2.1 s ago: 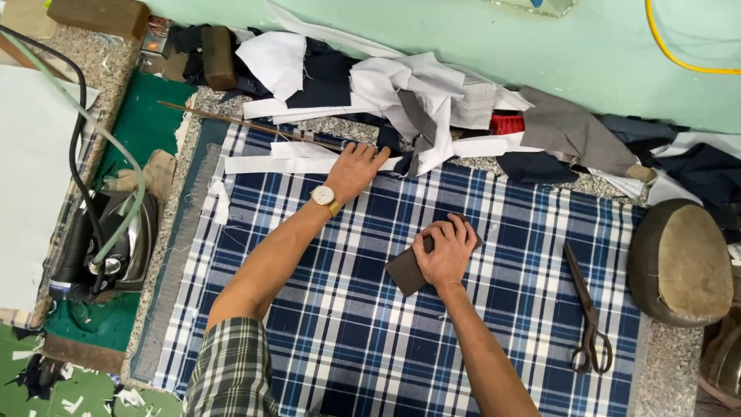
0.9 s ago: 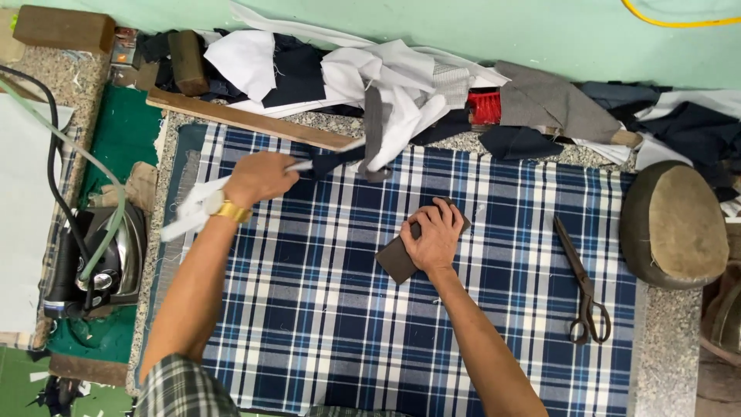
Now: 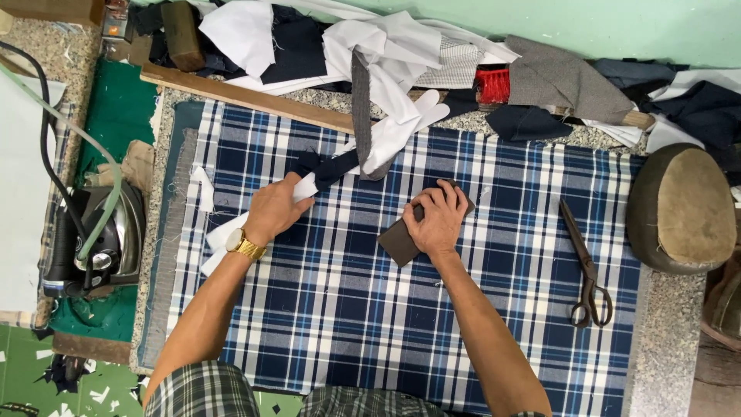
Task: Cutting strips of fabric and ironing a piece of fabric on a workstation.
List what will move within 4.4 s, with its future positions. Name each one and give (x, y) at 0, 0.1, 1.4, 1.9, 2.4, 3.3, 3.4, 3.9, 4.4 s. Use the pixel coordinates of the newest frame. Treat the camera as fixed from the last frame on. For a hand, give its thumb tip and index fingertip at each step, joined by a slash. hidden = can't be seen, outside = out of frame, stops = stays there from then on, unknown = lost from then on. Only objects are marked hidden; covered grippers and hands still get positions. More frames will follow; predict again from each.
white strips bundled with navy tie: (330, 171) (333, 178) (302, 229) (318, 211) stops
white strips with black band: (289, 85) (289, 85) (289, 85) (289, 85) (311, 79) (257, 136) (236, 165) (254, 246) (263, 264)
grey and white fabric scrap: (370, 116) (370, 116) (501, 45) (488, 72) stops
small navy fabric scrap: (306, 162) (306, 162) (306, 162) (304, 170) (307, 45) (296, 63) (296, 63) hidden hidden
left hand: (312, 202)/(300, 187) (318, 210)/(304, 195) (271, 255)/(272, 229) (304, 192)/(315, 160) (336, 87)/(333, 66) (257, 156)/(251, 130) (234, 189)/(231, 161) (238, 302)/(229, 286) (256, 313)/(256, 308)
right hand: (409, 203)/(414, 206) (409, 201)/(416, 204) (584, 65)/(636, 33) (462, 213)/(471, 199) stops

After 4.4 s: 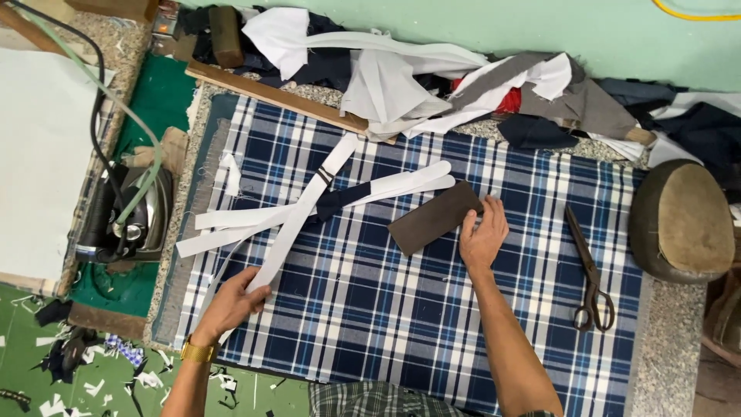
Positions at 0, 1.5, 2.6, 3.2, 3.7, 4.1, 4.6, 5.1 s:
white strips bundled with navy tie: (338, 200) (333, 199) (355, 41) (350, 40) (350, 40) (350, 40) (350, 40) hidden
white strips with black band: (287, 236) (313, 214) (337, 25) (330, 21) (330, 21) (330, 21) (330, 21) hidden
long white fabric strip: hidden hidden hidden (339, 43) (355, 70) (359, 194) (373, 248) (420, 332)
long white fabric strip: hidden hidden hidden (339, 43) (355, 70) (359, 194) (373, 248) (420, 332)
left hand: (273, 288)/(273, 285) (283, 229)/(291, 212) (329, 43)/(324, 23) (328, 38)/(328, 41) (300, 69)/(289, 87) (301, 244)/(309, 241) (323, 309)/(331, 291) (321, 360)/(318, 368)
right hand: (472, 210)/(482, 201) (473, 209)/(482, 200) (474, 208)/(482, 199) (472, 210)/(482, 201) (478, 211)/(485, 201) (477, 212)/(484, 202) (393, 241)/(397, 229) (506, 274)/(508, 259)

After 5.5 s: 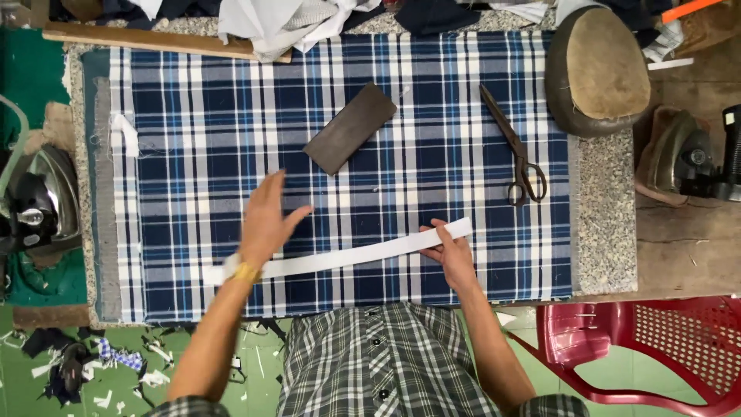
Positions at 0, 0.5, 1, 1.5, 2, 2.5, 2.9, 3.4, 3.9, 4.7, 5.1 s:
dark rectangular weight block: (350, 129) (312, 85) (301, 80) stops
long white fabric strip: (342, 257) (345, 255) (333, 248) (216, 222) (252, 193) (314, 214) (311, 217) (305, 220) (307, 214) (285, 244) (269, 237)
long white fabric strip: (342, 257) (345, 255) (333, 248) (216, 222) (252, 193) (314, 214) (312, 214) (305, 217) (307, 211) (283, 239) (267, 233)
left hand: (315, 206)/(287, 171) (317, 126)/(309, 103) (315, 266)/(323, 257) (239, 277)/(241, 268) (267, 260)/(262, 255) (333, 221)/(330, 194) (358, 230)/(355, 211) (308, 229)/(298, 210) (325, 221)/(322, 202) (396, 235)/(401, 250) (375, 238)/(379, 242)
right hand: (440, 227)/(432, 224) (450, 236)/(443, 231) (383, 167)/(377, 166) (386, 120)/(403, 92) (309, 296)/(296, 281) (522, 240)/(521, 231) (452, 223)/(457, 208) (427, 209)/(429, 210) (436, 209)/(434, 207) (416, 220)/(412, 230) (509, 195)/(510, 178)

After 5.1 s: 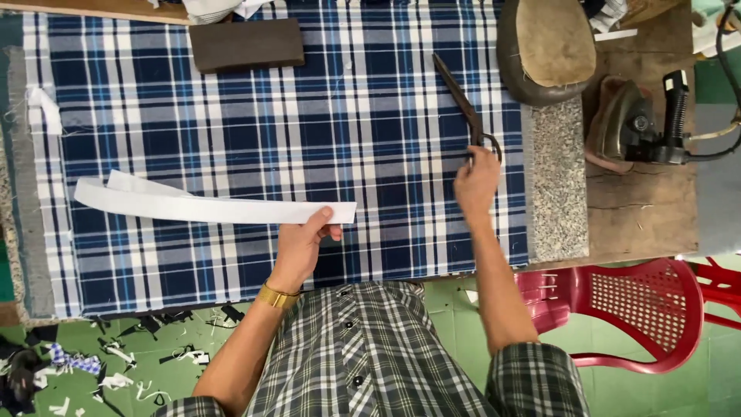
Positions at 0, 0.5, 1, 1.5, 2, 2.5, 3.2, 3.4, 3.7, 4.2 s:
tailor's scissors: (474, 122) (473, 137) (434, 182) (399, 155) (393, 155) (392, 155) (436, 137) (439, 138) (447, 155) (451, 153)
long white fabric strip: (214, 211) (196, 226) (195, 223) (224, 220) (221, 235) (226, 236) (259, 233) (257, 237) (259, 250) (323, 231)
long white fabric strip: (212, 206) (189, 222) (189, 219) (218, 218) (213, 231) (218, 232) (256, 228) (251, 230) (258, 238) (279, 223)
left hand: (331, 209)/(336, 214) (319, 206)/(326, 206) (316, 199)/(322, 200) (338, 205)/(342, 210) (325, 204)/(352, 213) (331, 204)/(361, 223) (341, 220)/(334, 200) (337, 215)/(331, 195) (338, 216)/(329, 194) (346, 205)/(347, 217)
right hand: (469, 165)/(469, 148) (463, 173)/(468, 153) (424, 216)/(419, 209) (368, 206)/(380, 185) (369, 201)/(372, 186) (365, 214)/(373, 180) (407, 188)/(410, 164) (412, 169)/(426, 164) (432, 189)/(456, 167) (352, 221)/(347, 181)

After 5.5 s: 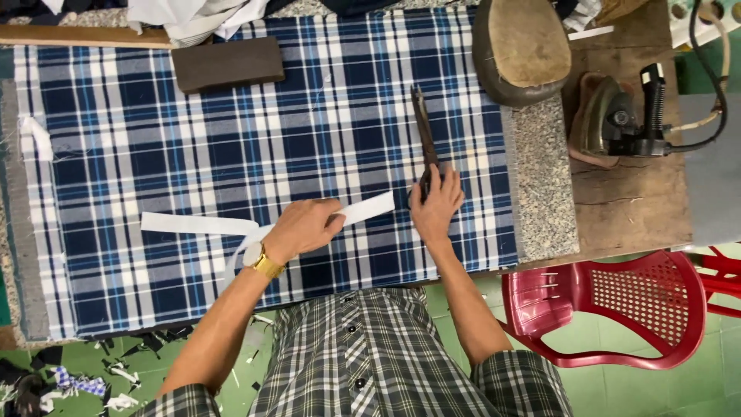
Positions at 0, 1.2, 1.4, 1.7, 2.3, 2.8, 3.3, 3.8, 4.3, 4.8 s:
tailor's scissors: (428, 151) (425, 116) stops
steam iron with black handle: (625, 119) (630, 121) (628, 144) (564, 203) (369, 213) (342, 209) (371, 206) (462, 213) stops
long white fabric strip: (284, 232) (290, 226) (267, 231) (272, 212) (250, 218) (229, 205) (232, 201) (267, 226) (291, 225) (286, 241)
long white fabric strip: (261, 229) (263, 234) (253, 230) (252, 225) (248, 223) (223, 196) (216, 196) (250, 206) (268, 216) (298, 205)
left hand: (343, 216)/(332, 228) (344, 202)/(338, 201) (323, 208)/(312, 208) (331, 206)/(322, 207) (305, 207)/(303, 201) (283, 200)/(279, 197) (279, 200)/(273, 195) (326, 216)/(322, 209) (302, 222)/(303, 228) (288, 243)/(288, 258)
right hand: (418, 181)/(433, 164) (625, 87)/(644, 83) (638, 120)/(650, 119) (563, 180)/(577, 173) (342, 212)/(358, 199) (315, 218)/(333, 202) (343, 212)/(360, 203) (431, 203)/(451, 180) (305, 227)/(295, 197) (318, 189)/(309, 170)

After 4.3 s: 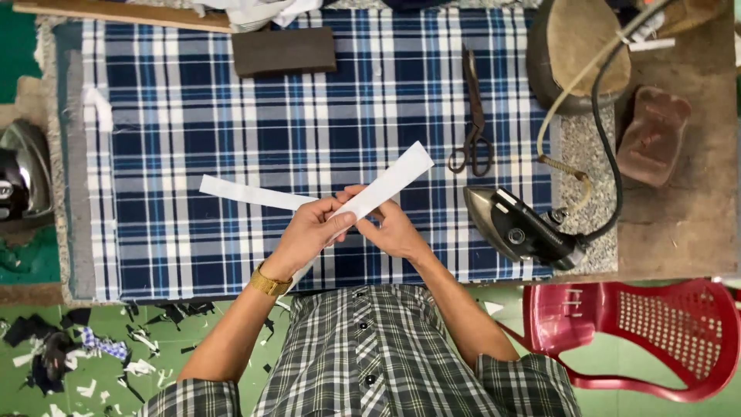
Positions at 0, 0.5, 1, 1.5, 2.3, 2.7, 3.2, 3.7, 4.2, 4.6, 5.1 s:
steam iron with black handle: (516, 227) (516, 227) (516, 227) (516, 227) (517, 217) (525, 212) (609, 201) (672, 156) (694, 149) stops
long white fabric strip: (342, 217) (341, 232) (319, 205) (312, 214) (287, 189) (290, 192) (286, 224) (310, 209) (355, 199) (359, 219) (381, 210)
long white fabric strip: (310, 205) (338, 198) (347, 205) (335, 193) (280, 99) stops
left hand: (355, 215)/(353, 221) (343, 234)/(342, 249) (321, 203)/(327, 205) (328, 208)/(327, 211) (353, 191)/(358, 186) (353, 193)/(355, 185) (345, 217)/(349, 210) (365, 202)/(366, 199) (406, 192)/(409, 191) (449, 231)/(448, 216) (444, 210)/(448, 195)
right hand: (354, 219)/(346, 189) (365, 183)/(360, 163) (389, 170)/(383, 160) (375, 159)/(368, 151) (498, 214)/(507, 191) (503, 209)/(507, 188) (588, 181)/(592, 178) (675, 127)/(684, 138) (494, 184)/(474, 169) (469, 197)/(459, 186) (475, 226)/(479, 208)

